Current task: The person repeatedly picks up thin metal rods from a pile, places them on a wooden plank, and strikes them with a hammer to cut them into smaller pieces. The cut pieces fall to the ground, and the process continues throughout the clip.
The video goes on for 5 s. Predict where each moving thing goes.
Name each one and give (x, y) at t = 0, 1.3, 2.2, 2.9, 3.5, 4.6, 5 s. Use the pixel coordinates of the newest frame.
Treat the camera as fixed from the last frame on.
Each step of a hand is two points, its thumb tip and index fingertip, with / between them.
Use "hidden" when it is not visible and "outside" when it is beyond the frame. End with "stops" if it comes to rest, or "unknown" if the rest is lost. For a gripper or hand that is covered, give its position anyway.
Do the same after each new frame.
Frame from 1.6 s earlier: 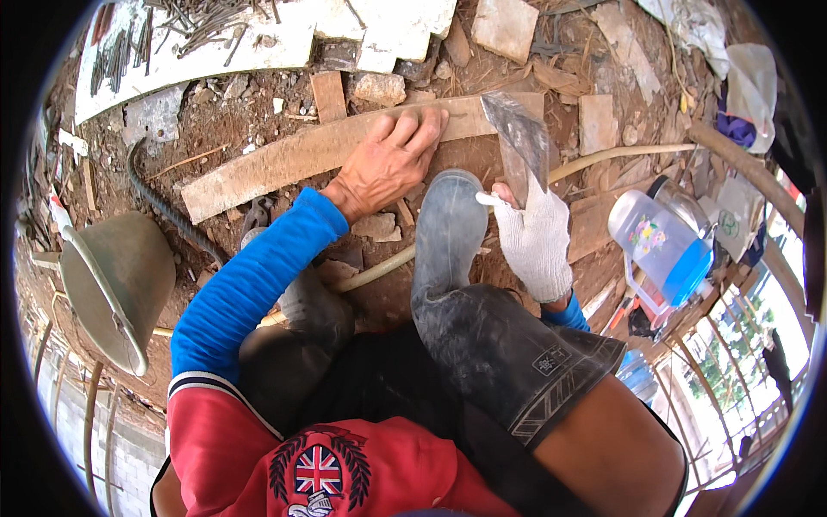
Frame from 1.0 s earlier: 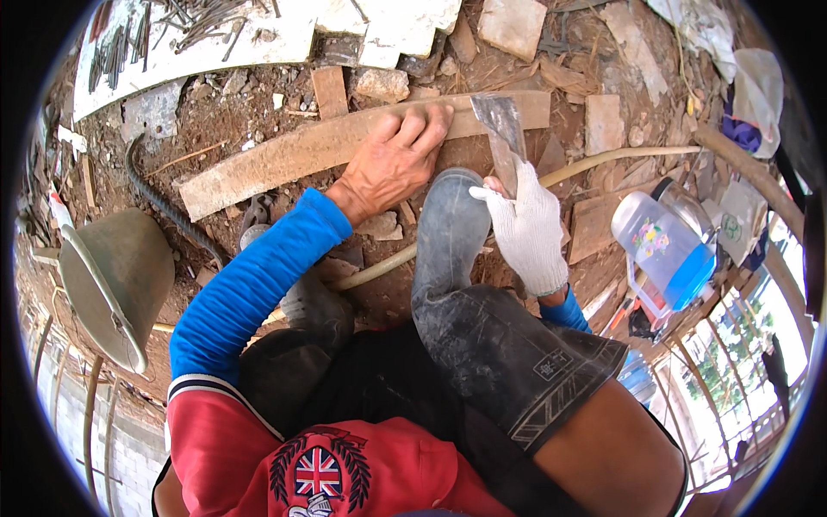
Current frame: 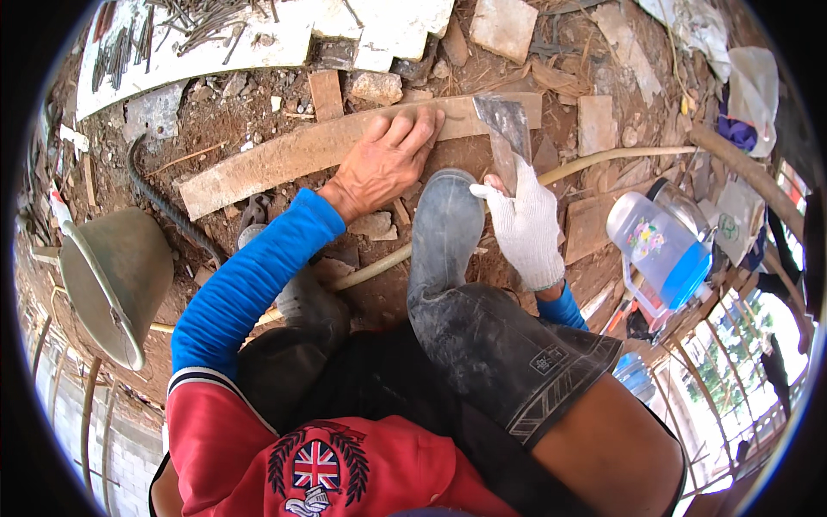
hatchet with wooden handle: (505, 155) (490, 153) (489, 147) (483, 147) (499, 149) (509, 150) (504, 144)
left hand: (413, 154)/(439, 111) (415, 147)/(431, 108) (416, 151)/(437, 106) (416, 157)/(435, 111) (414, 150)/(436, 106) (411, 151)/(431, 106) (421, 129)/(427, 111)
right hand: (489, 182)/(499, 161) (473, 179)/(485, 167) (470, 177)/(491, 149) (468, 174)/(487, 150) (474, 173)/(492, 150) (477, 170)/(497, 149) (488, 171)/(496, 156)

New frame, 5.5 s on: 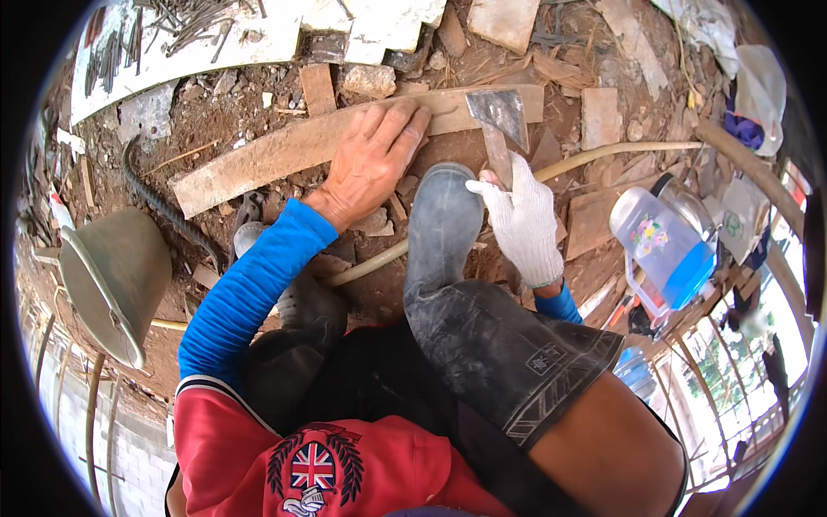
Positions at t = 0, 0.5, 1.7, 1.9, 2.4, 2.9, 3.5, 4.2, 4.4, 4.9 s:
hatchet with wooden handle: (498, 147) (490, 145) (506, 152) (486, 139) (493, 150) (489, 148) (484, 145) (480, 146) (495, 153) (509, 144)
left hand: (417, 141)/(427, 111) (410, 147)/(425, 106) (415, 154)/(424, 109) (421, 152)/(427, 106) (429, 156)/(438, 107) (418, 151)/(435, 104) (409, 151)/(436, 107) (410, 148)/(434, 102) (407, 148)/(433, 104) (417, 120)/(419, 107)
right hand: (480, 177)/(491, 162) (475, 172)/(486, 154) (471, 180)/(490, 153) (467, 166)/(485, 145) (478, 179)/(490, 159) (472, 172)/(489, 147) (475, 172)/(493, 146) (465, 174)/(487, 147) (473, 183)/(490, 159) (489, 174)/(499, 163)

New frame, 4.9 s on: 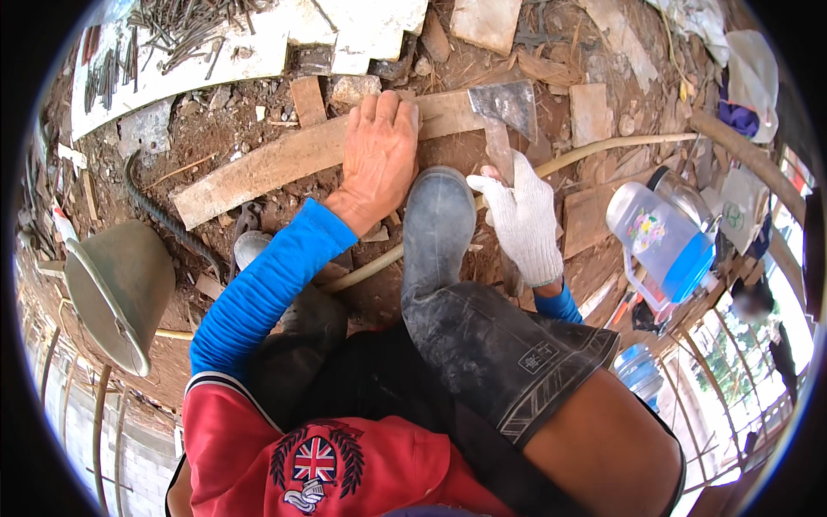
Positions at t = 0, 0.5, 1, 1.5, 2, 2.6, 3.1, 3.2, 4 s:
hatchet with wooden handle: (499, 146) (483, 151) (484, 154) (482, 155) (488, 153) (492, 162) (494, 160) (497, 161) (507, 161)
thin rusty metal rod: hidden hidden hidden hidden hidden (247, 5) outside outside hidden
left hand: (408, 127)/(409, 113) (403, 129)/(395, 116) (413, 127)/(407, 115) (391, 112)/(386, 106) outside (250, 3)/(240, 6) outside/(210, 7) (178, 12)/(189, 22) (259, 7)/(245, 6)

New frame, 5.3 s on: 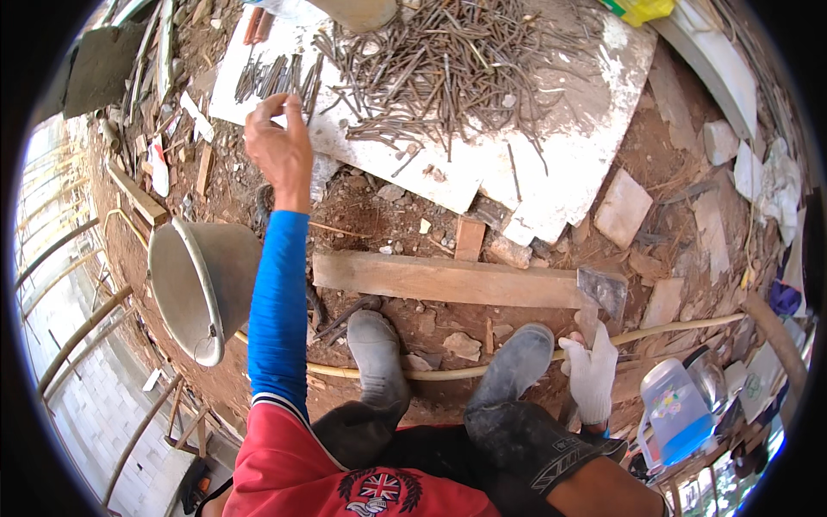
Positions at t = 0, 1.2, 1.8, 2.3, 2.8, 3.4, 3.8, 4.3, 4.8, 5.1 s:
hatchet with wooden handle: (588, 319) (634, 283) (611, 254) (611, 254) (611, 254) (611, 254) (611, 254) (611, 254) (611, 254) hidden
left hand: (289, 97)/(283, 100) (229, 302)/(230, 290) (403, 233)/(398, 221) (340, 288)/(340, 292) (302, 306)/(296, 308) (289, 116)/(281, 105) (291, 103)/(282, 92) (334, 99)/(321, 85) (339, 94)/(327, 83) (330, 93)/(322, 85)
right hand: (567, 342)/(579, 328) (636, 288)/(666, 258) (582, 390)/(578, 386) (565, 372)/(568, 363) (568, 284)/(575, 224) (341, 103)/(346, 98) (340, 95)/(347, 73) (394, 69)/(413, 58) (377, 54)/(401, 49) (392, 76)/(418, 67)

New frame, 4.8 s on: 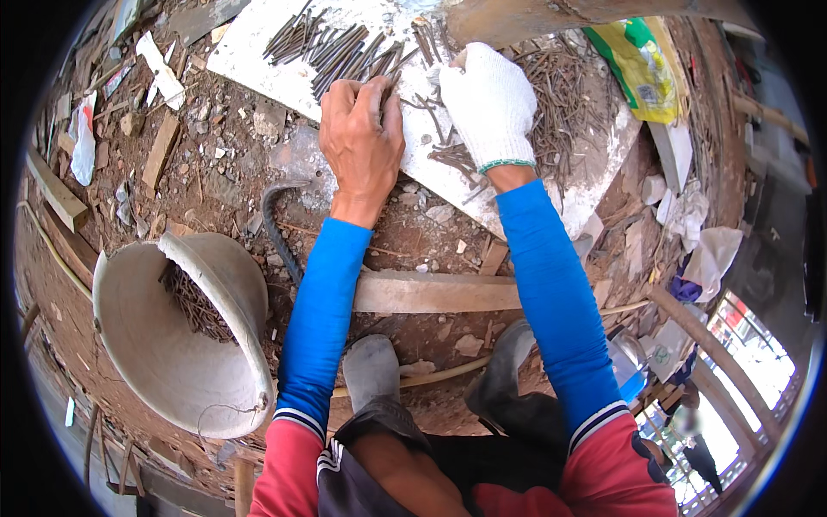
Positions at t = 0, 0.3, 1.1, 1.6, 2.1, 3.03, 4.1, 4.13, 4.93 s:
hatchet with wooden handle: (583, 251) hidden hidden hidden hidden hidden (571, 276) (570, 274) (567, 326)
left hand: (394, 99)/(387, 82) (390, 96)/(385, 84) (426, 124)/(431, 105) (417, 97)/(407, 78) (400, 81)/(393, 56) (414, 104)/(413, 83) (543, 324)/(546, 307) (536, 328)/(539, 315) (529, 290)/(545, 279)
right hand: (443, 70)/(462, 71) (461, 101)/(482, 99) (436, 67)/(452, 65) (448, 72)/(465, 62) (464, 76)/(476, 71) (454, 115)/(453, 102) (559, 331)/(577, 317) (554, 324)/(574, 310) (534, 354)/(538, 342)

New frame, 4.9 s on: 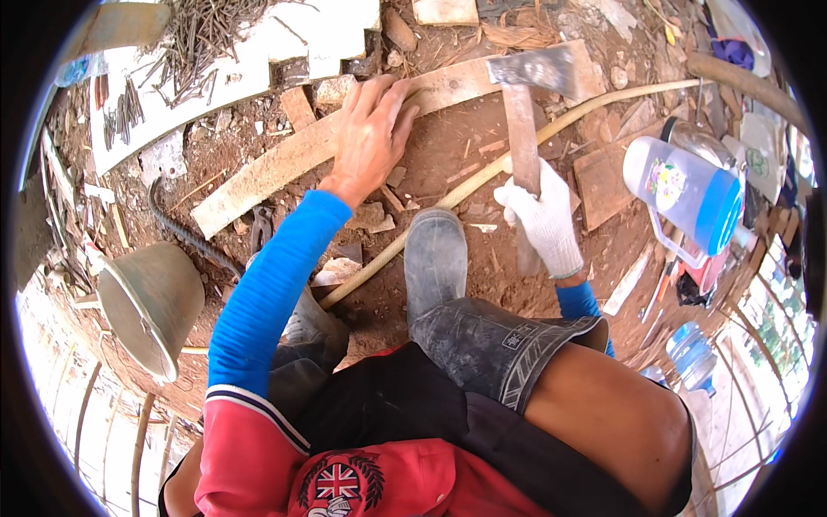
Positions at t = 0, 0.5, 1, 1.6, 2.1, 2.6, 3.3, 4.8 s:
hatchet with wooden handle: (521, 123) (475, 129) (484, 123) (472, 130) (475, 130) (462, 139) (481, 129) (450, 125)
left hand: (410, 108)/(412, 80) (389, 136)/(417, 97) (387, 134)/(415, 95) (387, 138)/(413, 100) (389, 137)/(410, 98) (388, 134)/(409, 101) (395, 101)/(392, 90) (388, 139)/(402, 94)
right hand: (497, 190)/(507, 171) (470, 191)/(493, 148) (461, 184)/(493, 142) (459, 188)/(490, 145) (459, 185)/(489, 144) (461, 192)/(483, 163) (465, 188)/(490, 160) (455, 181)/(484, 138)

